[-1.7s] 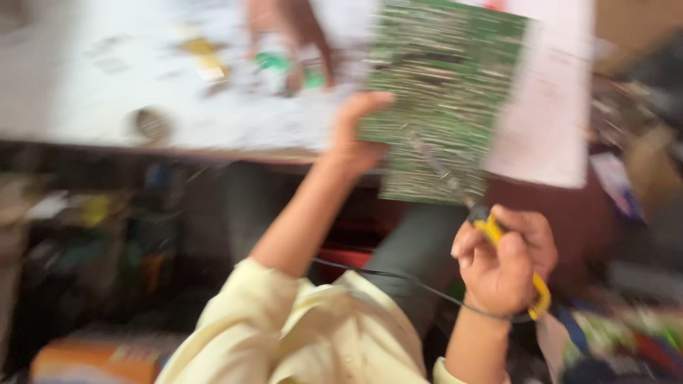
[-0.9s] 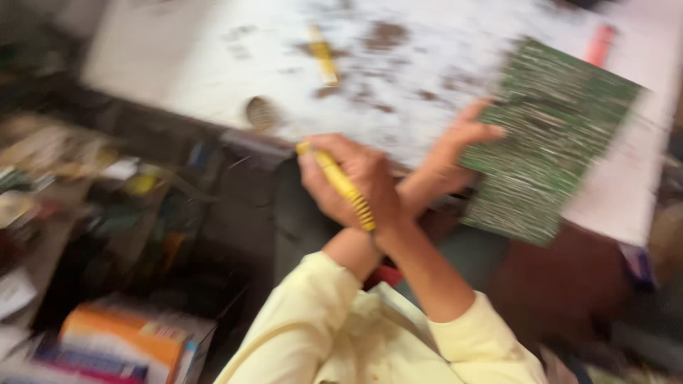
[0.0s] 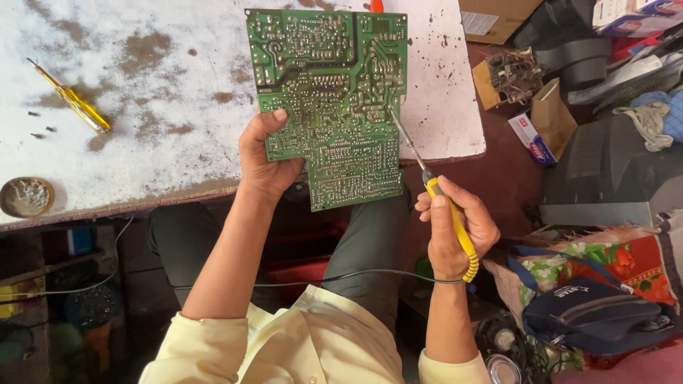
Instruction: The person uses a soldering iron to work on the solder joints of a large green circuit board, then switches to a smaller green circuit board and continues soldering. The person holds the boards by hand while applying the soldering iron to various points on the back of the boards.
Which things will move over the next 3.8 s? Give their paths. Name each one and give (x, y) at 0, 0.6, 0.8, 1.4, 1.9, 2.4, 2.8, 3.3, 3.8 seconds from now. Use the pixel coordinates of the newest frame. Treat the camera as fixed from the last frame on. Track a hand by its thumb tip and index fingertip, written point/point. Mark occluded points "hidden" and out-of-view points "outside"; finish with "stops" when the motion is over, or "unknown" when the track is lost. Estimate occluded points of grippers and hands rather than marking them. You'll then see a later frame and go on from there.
yellow-handled soldering iron: (433, 187) (432, 185) (433, 185) (442, 184) (463, 186) (441, 186) (432, 185) (436, 182) (465, 187)
right hand: (439, 197)/(444, 181) (439, 195)/(443, 179) (442, 195)/(445, 178) (458, 196)/(456, 180) (478, 194)/(472, 181) (450, 200)/(455, 181) (438, 196)/(442, 179) (443, 193)/(446, 175) (484, 193)/(476, 181)

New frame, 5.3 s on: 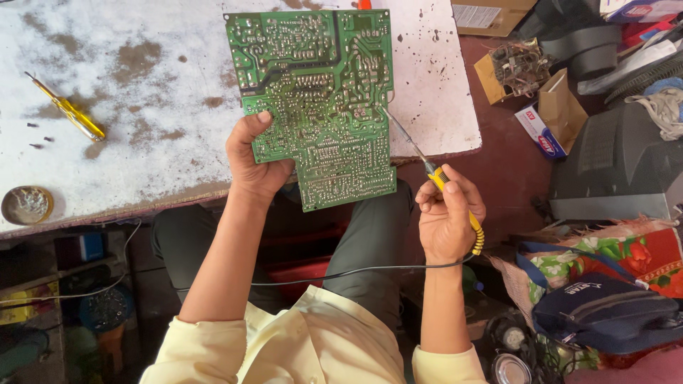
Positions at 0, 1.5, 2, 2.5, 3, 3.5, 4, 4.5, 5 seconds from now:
yellow-handled soldering iron: (438, 177) (436, 192) (428, 195) (426, 196) (422, 196) (422, 196) (434, 193) (438, 190) (433, 186)
right hand: (453, 187)/(447, 170) (446, 203)/(450, 186) (434, 206)/(439, 190) (432, 207)/(438, 191) (428, 206)/(433, 191) (427, 207)/(431, 190) (442, 202)/(444, 185) (452, 200)/(448, 184) (451, 189)/(439, 177)

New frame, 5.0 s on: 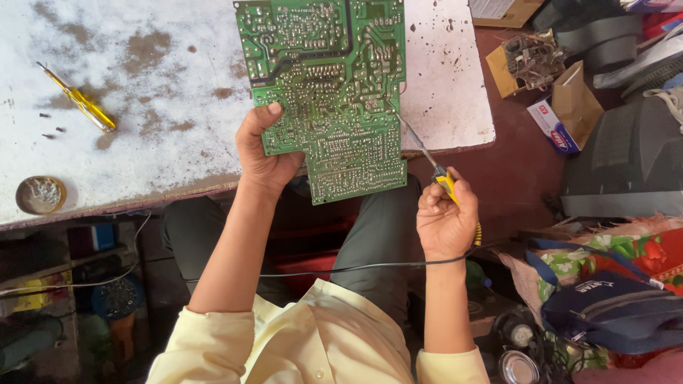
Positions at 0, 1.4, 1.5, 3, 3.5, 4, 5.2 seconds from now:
large green circuit board: (328, 95) (328, 94) (327, 93) (333, 91) (317, 84) (302, 78) (324, 92)
yellow-handled soldering iron: (444, 181) (453, 191) (446, 191) (479, 187) (228, 198) (18, 238) (437, 191)
left hand: (273, 107)/(296, 84) (272, 107)/(294, 83) (272, 107)/(294, 83) (277, 107)/(298, 83) (300, 120)/(286, 92) (291, 137)/(259, 93) (268, 107)/(291, 83)
right hand: (463, 185)/(450, 173) (465, 203)/(467, 184) (454, 204)/(460, 186) (494, 192)/(486, 179) (251, 204)/(240, 183) (13, 245)/(4, 230) (444, 204)/(448, 187)

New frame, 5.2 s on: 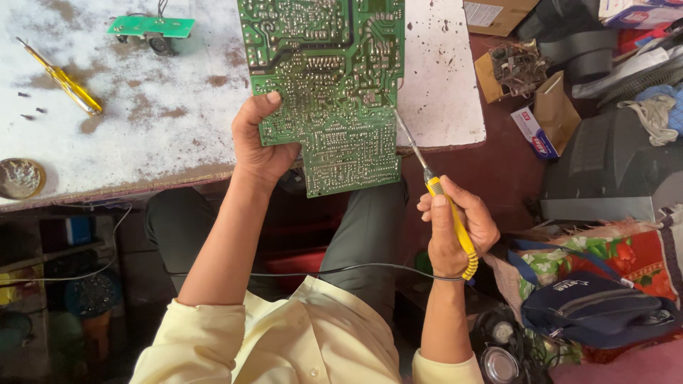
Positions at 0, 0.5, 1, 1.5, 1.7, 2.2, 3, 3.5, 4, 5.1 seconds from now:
yellow-handled soldering iron: (434, 186) (436, 185) (455, 186) (443, 189) (428, 189) (423, 189) (431, 185) (456, 179) (465, 185) (427, 189)
right hand: (441, 198)/(445, 182) (446, 195)/(448, 180) (470, 193)/(461, 180) (456, 199)/(456, 183) (434, 200)/(439, 183) (427, 199)/(433, 184) (440, 196)/(442, 180) (475, 186)/(464, 175) (482, 194)/(472, 180) (434, 199)/(439, 184)

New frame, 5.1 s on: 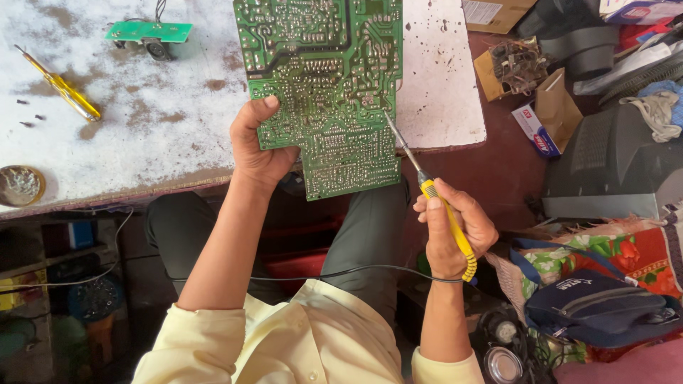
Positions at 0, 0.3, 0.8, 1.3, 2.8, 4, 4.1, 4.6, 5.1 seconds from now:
yellow-handled soldering iron: (429, 189) (431, 189) (472, 191) (479, 188) (435, 186) (459, 165) (458, 163) (451, 156) (450, 160)
right hand: (436, 199)/(441, 184) (439, 199)/(443, 184) (486, 199)/(478, 183) (493, 196)/(485, 183) (451, 200)/(453, 184) (484, 169)/(464, 158) (482, 169)/(461, 159) (478, 161)/(455, 152) (477, 165)/(453, 154)

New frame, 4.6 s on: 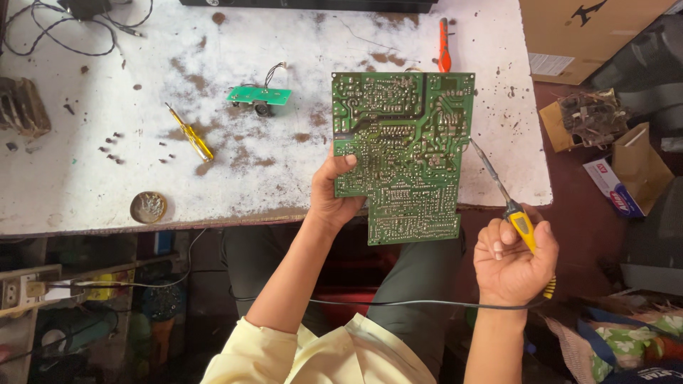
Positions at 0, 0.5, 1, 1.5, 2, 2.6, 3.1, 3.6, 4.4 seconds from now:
yellow-handled soldering iron: (518, 219) (515, 221) (520, 229) (483, 229) (499, 233) (460, 218) (440, 224) (442, 225) (453, 220)
right hand: (548, 227)/(522, 215) (547, 231)/(520, 217) (553, 238)/(520, 226) (503, 242)/(499, 220) (513, 245)/(511, 229) (469, 229)/(471, 212) (440, 233)/(449, 217) (444, 236)/(452, 220) (465, 233)/(466, 216)

